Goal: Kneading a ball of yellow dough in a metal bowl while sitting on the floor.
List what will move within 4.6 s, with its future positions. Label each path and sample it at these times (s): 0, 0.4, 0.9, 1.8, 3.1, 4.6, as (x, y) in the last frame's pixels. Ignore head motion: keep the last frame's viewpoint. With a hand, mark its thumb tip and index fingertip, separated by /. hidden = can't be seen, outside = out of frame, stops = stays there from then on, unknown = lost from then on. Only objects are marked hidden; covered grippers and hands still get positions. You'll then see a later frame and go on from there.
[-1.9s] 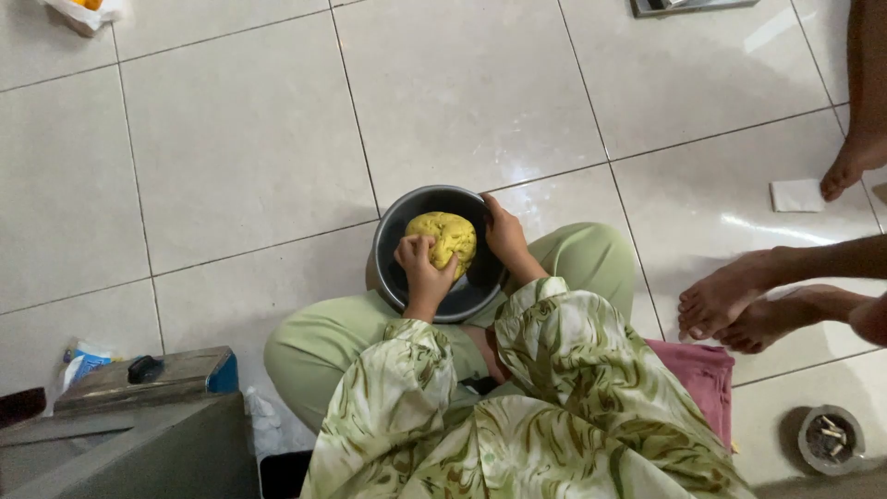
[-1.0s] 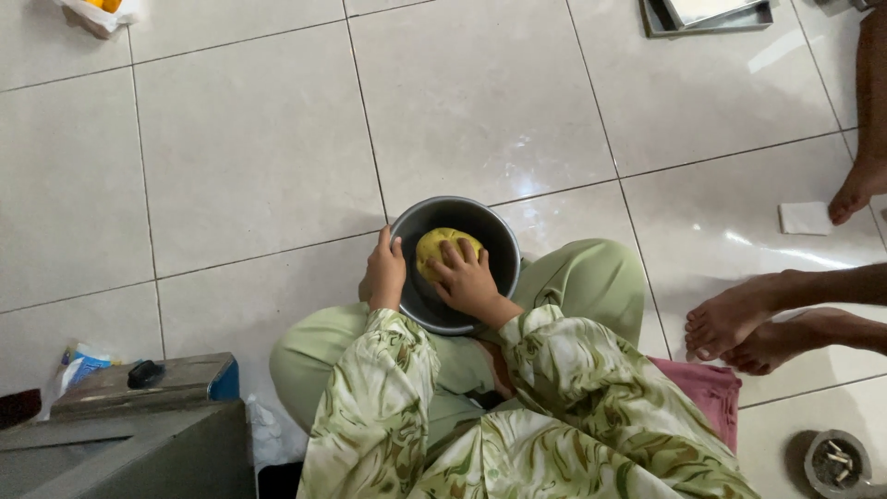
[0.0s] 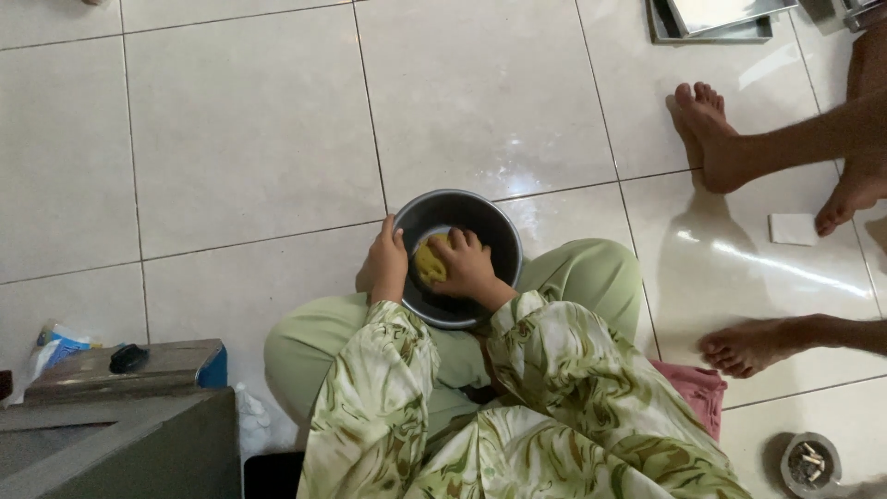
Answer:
right hand: (435, 285)/(431, 240) (451, 286)/(447, 253) (419, 245)/(426, 221) (442, 298)/(422, 261) (436, 267)/(436, 243) (434, 239)/(439, 215)

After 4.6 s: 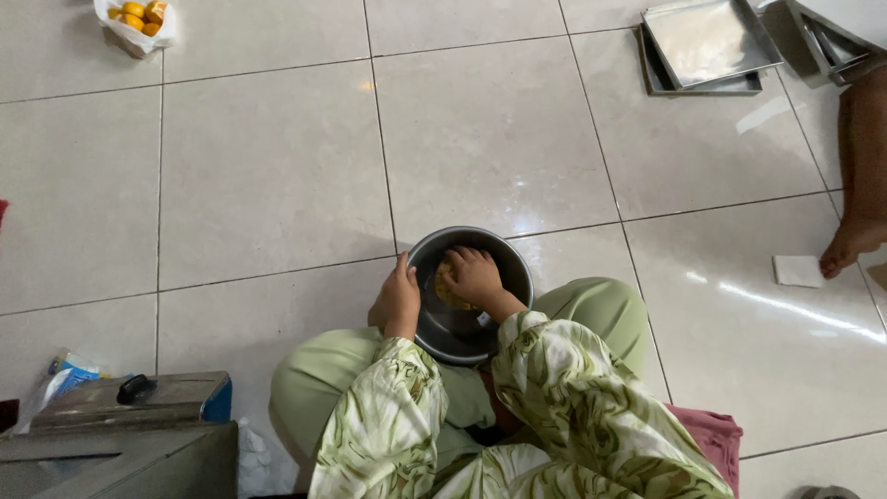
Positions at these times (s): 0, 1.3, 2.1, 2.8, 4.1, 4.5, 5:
left hand: (412, 270)/(405, 254) (415, 273)/(408, 255) (503, 301)/(495, 283) (479, 307)/(481, 282) (488, 304)/(482, 267) (482, 264)/(458, 248) (479, 302)/(472, 262)
right hand: (444, 274)/(449, 252) (438, 320)/(438, 282) (514, 265)/(511, 253) (513, 261)/(505, 232) stops

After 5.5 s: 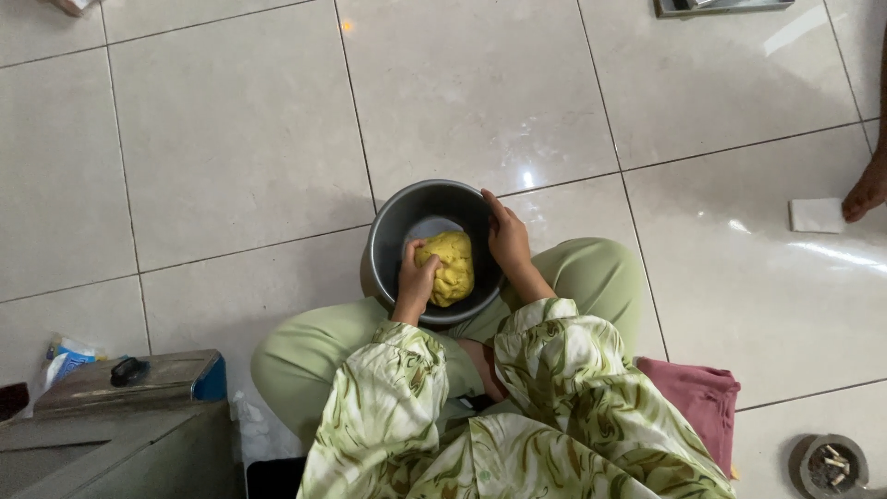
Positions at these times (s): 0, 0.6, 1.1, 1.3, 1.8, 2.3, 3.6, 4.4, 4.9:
left hand: (442, 261)/(428, 241) (443, 235)/(437, 225) (473, 282)/(452, 240) (470, 268)/(448, 236) (451, 285)/(437, 273) (461, 237)/(450, 229) (456, 255)/(431, 237) (481, 289)/(464, 254) (469, 264)/(464, 240)

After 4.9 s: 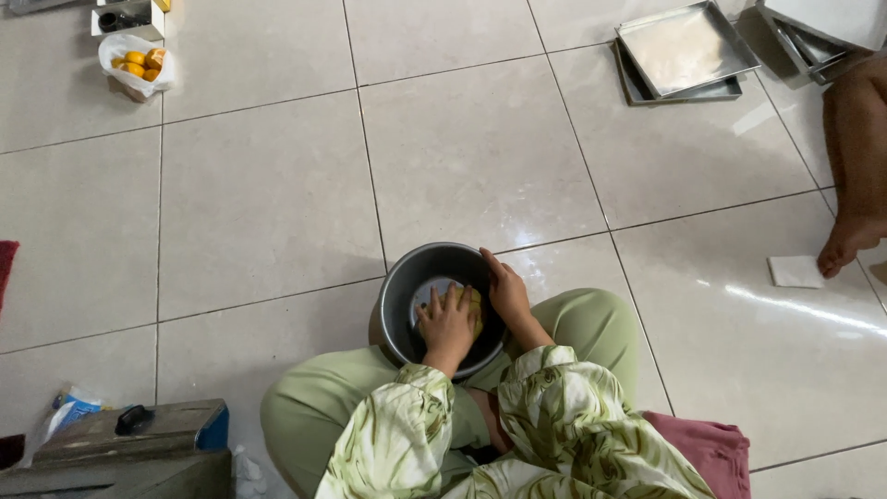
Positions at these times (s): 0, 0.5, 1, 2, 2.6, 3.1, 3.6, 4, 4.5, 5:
left hand: (474, 310)/(469, 289) (465, 284)/(460, 278) (477, 330)/(467, 302) (458, 277)/(452, 269) (464, 295)/(443, 273) (467, 327)/(450, 310) (459, 345)/(442, 307) (476, 286)/(457, 275) (476, 312)/(469, 291) (475, 311)/(458, 290)

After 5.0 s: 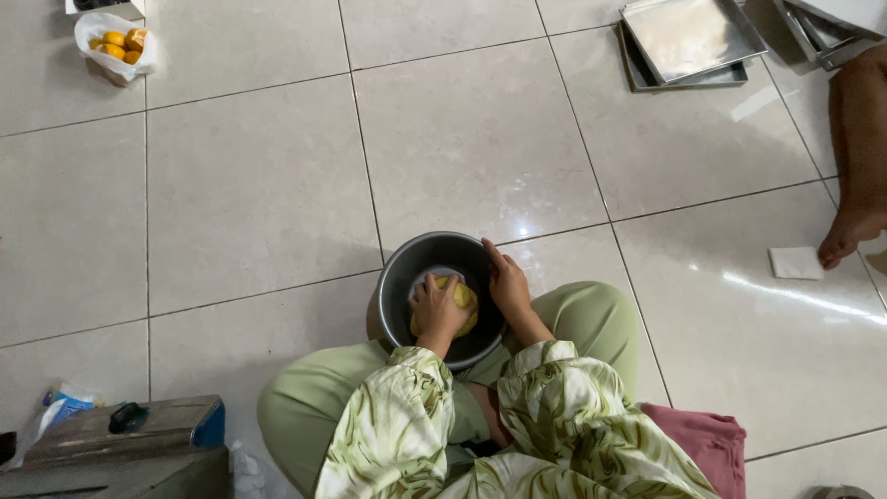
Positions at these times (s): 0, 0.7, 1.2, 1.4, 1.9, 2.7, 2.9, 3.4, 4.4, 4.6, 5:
ball of yellow dough: (446, 308) (454, 297) (460, 292) (454, 288) (453, 292) (445, 299) (440, 300) (432, 299) (444, 301) (447, 304) (438, 300)
left hand: (474, 304)/(456, 283) (463, 331)/(453, 314) (390, 282)/(386, 263) stops
right hand: (493, 269)/(484, 238) (493, 267)/(484, 237) (426, 297)/(426, 281) (418, 283)/(423, 271) (419, 300)/(422, 282) (443, 310)/(450, 282) (444, 305)/(453, 280) (413, 311)/(414, 288) (425, 287)/(422, 274) (430, 323)/(429, 291) (408, 311)/(414, 281)

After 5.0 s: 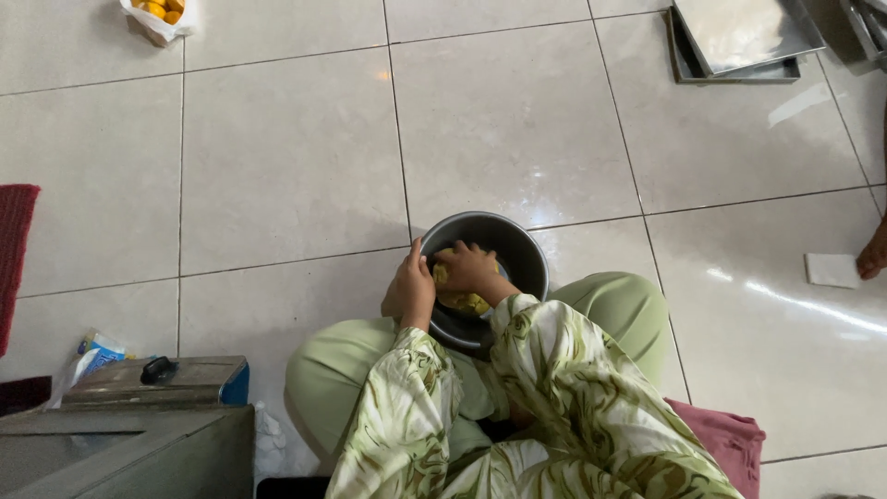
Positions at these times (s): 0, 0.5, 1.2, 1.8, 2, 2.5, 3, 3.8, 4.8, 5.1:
right hand: (435, 290)/(441, 260) (463, 302)/(465, 276) (478, 276)/(485, 247) (448, 260)/(453, 250) (469, 259)/(470, 250) (449, 261)/(455, 250) (456, 318)/(446, 276) (475, 287)/(490, 264) (442, 257)/(450, 243) (445, 301)/(443, 277)

